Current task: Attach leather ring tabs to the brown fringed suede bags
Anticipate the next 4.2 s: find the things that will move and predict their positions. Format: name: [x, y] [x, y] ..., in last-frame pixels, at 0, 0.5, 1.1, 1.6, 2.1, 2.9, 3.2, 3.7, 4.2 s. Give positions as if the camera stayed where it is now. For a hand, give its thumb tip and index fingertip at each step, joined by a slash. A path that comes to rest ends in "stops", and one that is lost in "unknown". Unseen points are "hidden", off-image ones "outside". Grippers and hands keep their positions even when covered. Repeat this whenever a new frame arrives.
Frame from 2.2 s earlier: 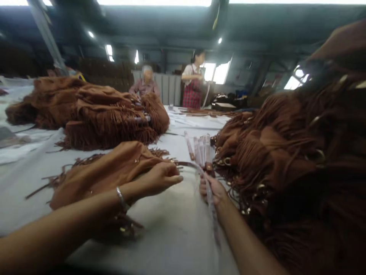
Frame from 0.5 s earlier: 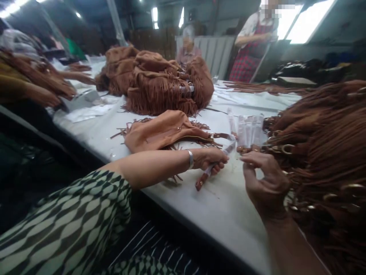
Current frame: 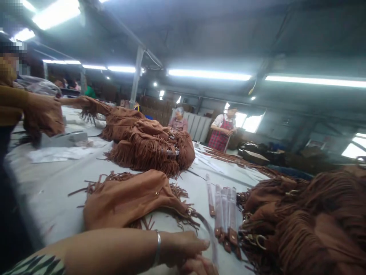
brown fringed suede bag: [132, 199] [132, 199] [132, 199] [132, 199] [133, 194] [149, 209] [143, 203] [134, 199] [132, 200]
plastic-wrapped leather strap: [214, 248] outside [208, 268] [208, 263] [207, 258] [206, 247] [200, 234] [186, 225] [183, 228]
left hand: [210, 228]/[200, 224] [187, 267]/[182, 272] outside/[148, 267] outside [135, 255]/[141, 242] [167, 263]/[168, 254] [163, 259]/[163, 248] [159, 259]/[162, 247] [158, 255]/[160, 240]

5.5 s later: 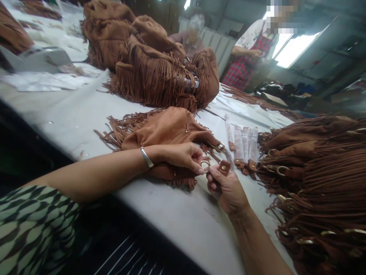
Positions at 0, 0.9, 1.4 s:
plastic-wrapped leather strap: [230, 161] [242, 171] [237, 179]
left hand: [207, 174]/[197, 167] [208, 174]/[195, 166] [202, 182]/[196, 174]
right hand: [209, 164]/[208, 169] [218, 174]/[213, 183] [210, 192]/[210, 206]

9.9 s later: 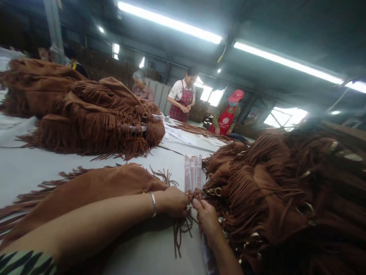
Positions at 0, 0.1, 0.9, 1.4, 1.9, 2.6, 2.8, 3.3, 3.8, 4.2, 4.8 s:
brown fringed suede bag: [97, 197] [104, 190] [76, 210] [73, 213] [78, 211] [76, 207] [79, 207] [77, 207] [77, 206] stops
plastic-wrapped leather strap: [206, 241] [207, 234] [202, 261] [202, 255] [195, 258] [195, 258] [194, 259] [195, 263] [193, 260] [197, 263] [197, 268]
left hand: [195, 211]/[187, 203] [189, 216]/[185, 206] [181, 218]/[187, 208] [174, 208]/[175, 208] [179, 223]/[176, 211] [179, 219]/[175, 217] [181, 227]/[174, 219] [175, 227]/[178, 224] [174, 217]/[182, 214] [172, 223]/[180, 219] [173, 230]/[179, 223]
right hand: [193, 196]/[191, 201] [194, 196]/[192, 200] [183, 209]/[186, 209] [190, 199]/[195, 205] [174, 212]/[181, 211] [191, 198]/[187, 213] [185, 206]/[185, 214] [187, 206]/[188, 216] [185, 203]/[185, 213] [182, 205]/[181, 202] [184, 225]/[188, 234]

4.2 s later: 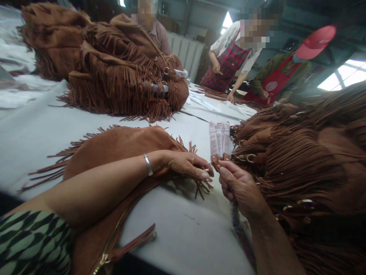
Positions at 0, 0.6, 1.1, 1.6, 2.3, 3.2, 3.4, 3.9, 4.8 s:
plastic-wrapped leather strap: [236, 218] [236, 221] [234, 218] [231, 217] [222, 210] [218, 210] [215, 205] [220, 215] [226, 213]
left hand: [209, 180]/[214, 179] [208, 187]/[212, 182] [210, 187]/[213, 175] [212, 189]/[212, 177] [213, 187]/[203, 168] [205, 181]/[202, 171] [206, 176]/[202, 169] [205, 176]/[203, 170] [206, 178]/[207, 171]
right hand: [220, 166]/[215, 164] [221, 184]/[222, 193] [219, 187]/[222, 195] [218, 188]/[222, 197] [214, 172]/[218, 179] [213, 171]/[214, 177] [211, 168]/[212, 173] [214, 170]/[215, 177] [211, 162]/[214, 176]

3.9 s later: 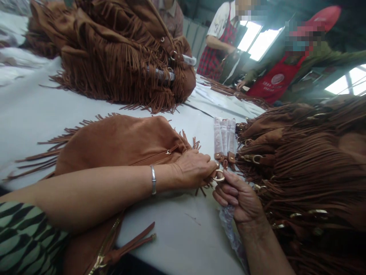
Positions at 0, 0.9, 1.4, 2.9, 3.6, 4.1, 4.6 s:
plastic-wrapped leather strap: [228, 220] [236, 219] [204, 215] [214, 236] [228, 240] [251, 243] [255, 247]
left hand: [211, 175]/[208, 168] [212, 176]/[212, 170] [206, 175]/[213, 163] [215, 185]/[210, 176] [213, 193]/[217, 179] [217, 192]/[225, 176] [213, 196]/[225, 185]
right hand: [223, 170]/[223, 177] [222, 161]/[223, 177] [222, 160]/[218, 172] [224, 181]/[225, 187] [222, 179]/[221, 188] [240, 182]/[227, 197] [232, 192]/[224, 202]

